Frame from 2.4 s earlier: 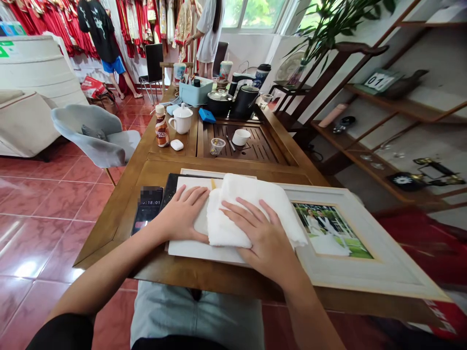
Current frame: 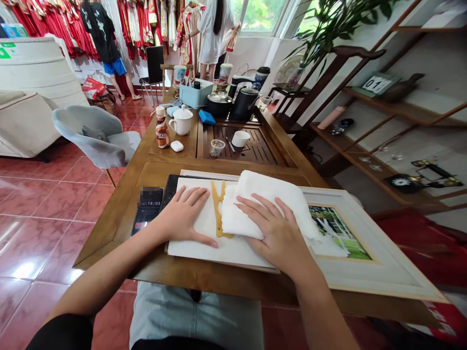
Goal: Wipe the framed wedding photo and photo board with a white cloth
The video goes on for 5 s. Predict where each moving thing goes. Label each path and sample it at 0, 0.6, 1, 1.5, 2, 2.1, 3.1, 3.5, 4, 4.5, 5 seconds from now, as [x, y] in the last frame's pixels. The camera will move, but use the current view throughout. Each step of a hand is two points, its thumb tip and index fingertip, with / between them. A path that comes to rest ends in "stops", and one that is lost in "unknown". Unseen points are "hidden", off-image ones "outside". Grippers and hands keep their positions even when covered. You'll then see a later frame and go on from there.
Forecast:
white folded cloth: [269, 207] [278, 225] [272, 206] [273, 213] [271, 210] [271, 207] [275, 221] [270, 205] [270, 205] [275, 222] [270, 206]
right hand: [247, 227]/[235, 208] [263, 253]/[240, 227] [249, 229]/[237, 206] [254, 239]/[239, 216] [251, 235]/[238, 212] [249, 231]/[237, 209] [258, 248]/[238, 223] [249, 229]/[237, 207] [248, 230]/[237, 208] [259, 249]/[239, 225] [250, 230]/[237, 208]

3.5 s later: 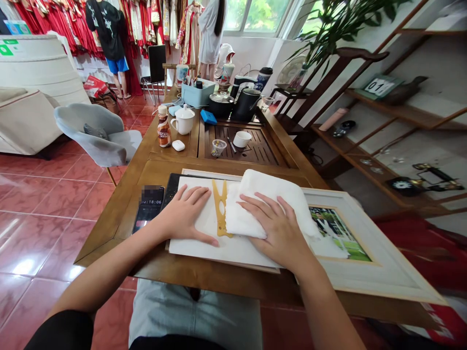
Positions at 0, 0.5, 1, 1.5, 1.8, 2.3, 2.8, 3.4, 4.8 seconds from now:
white folded cloth: [271, 205] [271, 205] [276, 222] [272, 206] [275, 222] [272, 211] [276, 228] [273, 221] [272, 214]
right hand: [250, 229]/[238, 207] [249, 230]/[238, 208] [259, 249]/[240, 224] [250, 230]/[238, 207] [259, 248]/[238, 222] [250, 235]/[237, 211] [259, 257]/[238, 230] [256, 248]/[236, 224] [250, 237]/[236, 214]

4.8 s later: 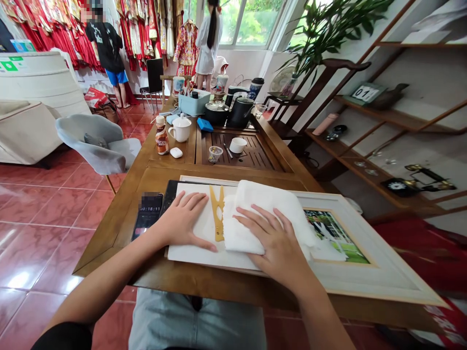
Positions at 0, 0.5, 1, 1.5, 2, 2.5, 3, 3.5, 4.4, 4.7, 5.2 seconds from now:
white folded cloth: [269, 219] [272, 231] [268, 221] [273, 234] [268, 220] [268, 221] [273, 236] [268, 221] [254, 237] [261, 235] [255, 240]
right hand: [248, 243]/[234, 220] [254, 259]/[235, 234] [248, 244]/[233, 221] [255, 261]/[235, 235] [247, 244]/[233, 221] [246, 244]/[233, 221] [259, 266]/[235, 239] [254, 246]/[236, 219] [239, 265]/[216, 242] [247, 260]/[228, 241] [246, 269]/[221, 247]

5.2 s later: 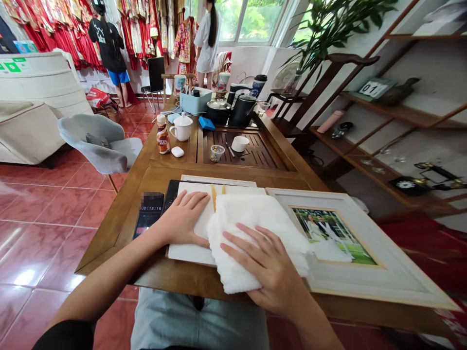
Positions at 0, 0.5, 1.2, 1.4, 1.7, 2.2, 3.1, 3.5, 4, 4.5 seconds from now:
white folded cloth: [257, 240] [261, 236] [262, 237] [270, 229] [263, 232] [261, 236] [261, 235] [263, 234] [271, 231] [271, 229]
right hand: [248, 269]/[222, 247] [248, 265]/[225, 242] [251, 265]/[229, 243] [251, 255]/[231, 233] [246, 259]/[227, 239] [249, 264]/[227, 243] [242, 263]/[225, 242] [244, 260]/[227, 241] [251, 258]/[233, 238] [250, 254]/[233, 235]

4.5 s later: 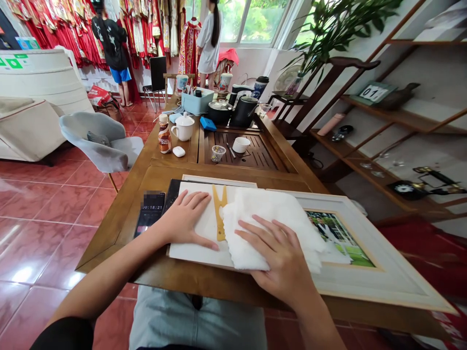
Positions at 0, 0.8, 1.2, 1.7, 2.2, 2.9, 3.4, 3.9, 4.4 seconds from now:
white folded cloth: [271, 229] [265, 208] [278, 241] [267, 212] [279, 236] [283, 240] [276, 227] [284, 251] [351, 249]
right hand: [250, 254]/[234, 235] [244, 231]/[231, 209] [258, 273]/[235, 245] [245, 237]/[230, 215] [256, 264]/[235, 237] [259, 269]/[237, 237] [251, 250]/[233, 225] [267, 274]/[242, 251] [342, 271]/[318, 244]

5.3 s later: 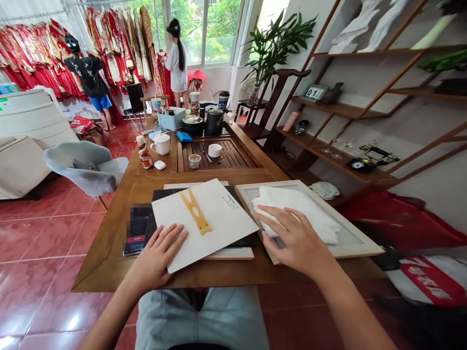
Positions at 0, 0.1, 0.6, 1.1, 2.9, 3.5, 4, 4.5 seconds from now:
white photo board with yellow stand: [202, 220] [201, 221] [199, 232] [208, 255] [205, 207] [204, 212] stops
left hand: [168, 262]/[188, 232] [164, 261]/[189, 233] [172, 265]/[190, 249] [177, 296]/[194, 279] unknown
right hand: [268, 230]/[253, 211] [261, 229]/[240, 213] [263, 239]/[244, 231] [275, 257]/[257, 246] [231, 198]/[232, 195] [231, 203]/[234, 196] [284, 189]/[286, 182] [319, 210]/[325, 205]

